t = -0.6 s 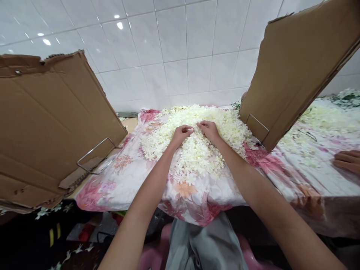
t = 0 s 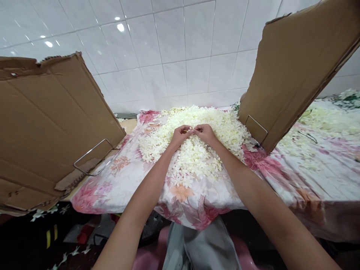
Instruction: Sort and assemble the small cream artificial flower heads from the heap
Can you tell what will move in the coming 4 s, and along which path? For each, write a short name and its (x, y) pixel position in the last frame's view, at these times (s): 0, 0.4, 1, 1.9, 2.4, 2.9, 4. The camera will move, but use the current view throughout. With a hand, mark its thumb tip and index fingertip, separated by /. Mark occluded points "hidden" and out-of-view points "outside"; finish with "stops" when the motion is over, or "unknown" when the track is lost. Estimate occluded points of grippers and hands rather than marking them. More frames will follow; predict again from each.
left hand: (197, 130)/(192, 129) (196, 130)/(192, 131) (195, 129)/(192, 130) (191, 127)/(192, 127) (190, 124)/(187, 130) (190, 123)/(183, 133) (194, 126)/(188, 126)
right hand: (190, 129)/(194, 132) (190, 131)/(195, 134) (190, 133)/(199, 134) (189, 129)/(197, 132) (191, 128)/(196, 131) (191, 127)/(195, 130) (194, 119)/(197, 125)

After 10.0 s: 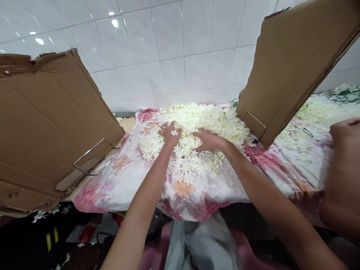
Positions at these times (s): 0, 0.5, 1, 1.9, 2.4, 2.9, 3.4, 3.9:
left hand: (179, 129)/(175, 122) (179, 128)/(176, 123) (181, 123)/(182, 121) (196, 126)/(196, 121) (190, 121)/(190, 122) (197, 126)/(195, 123) (201, 127)/(199, 124) (200, 124)/(196, 127)

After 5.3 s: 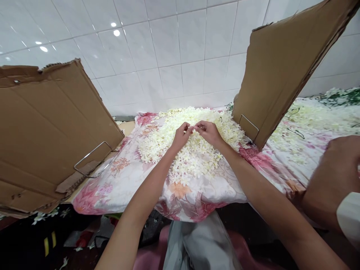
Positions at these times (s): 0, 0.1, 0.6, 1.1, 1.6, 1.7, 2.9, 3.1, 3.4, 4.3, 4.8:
left hand: (195, 126)/(191, 130) (195, 126)/(191, 131) (196, 125)/(192, 132) (199, 126)/(192, 133) (195, 124)/(191, 130) (195, 124)/(191, 131) (197, 130)/(193, 135) (198, 128)/(194, 133) (195, 128)/(190, 135) (192, 131)/(191, 130) (193, 133)/(190, 132)
right hand: (192, 127)/(195, 129) (193, 127)/(195, 130) (195, 129)/(196, 134) (196, 129)/(197, 135) (194, 126)/(195, 132) (194, 125)/(195, 132) (194, 128)/(198, 135) (195, 128)/(198, 134) (193, 129)/(195, 134) (193, 134)/(194, 135) (195, 134)/(195, 135)

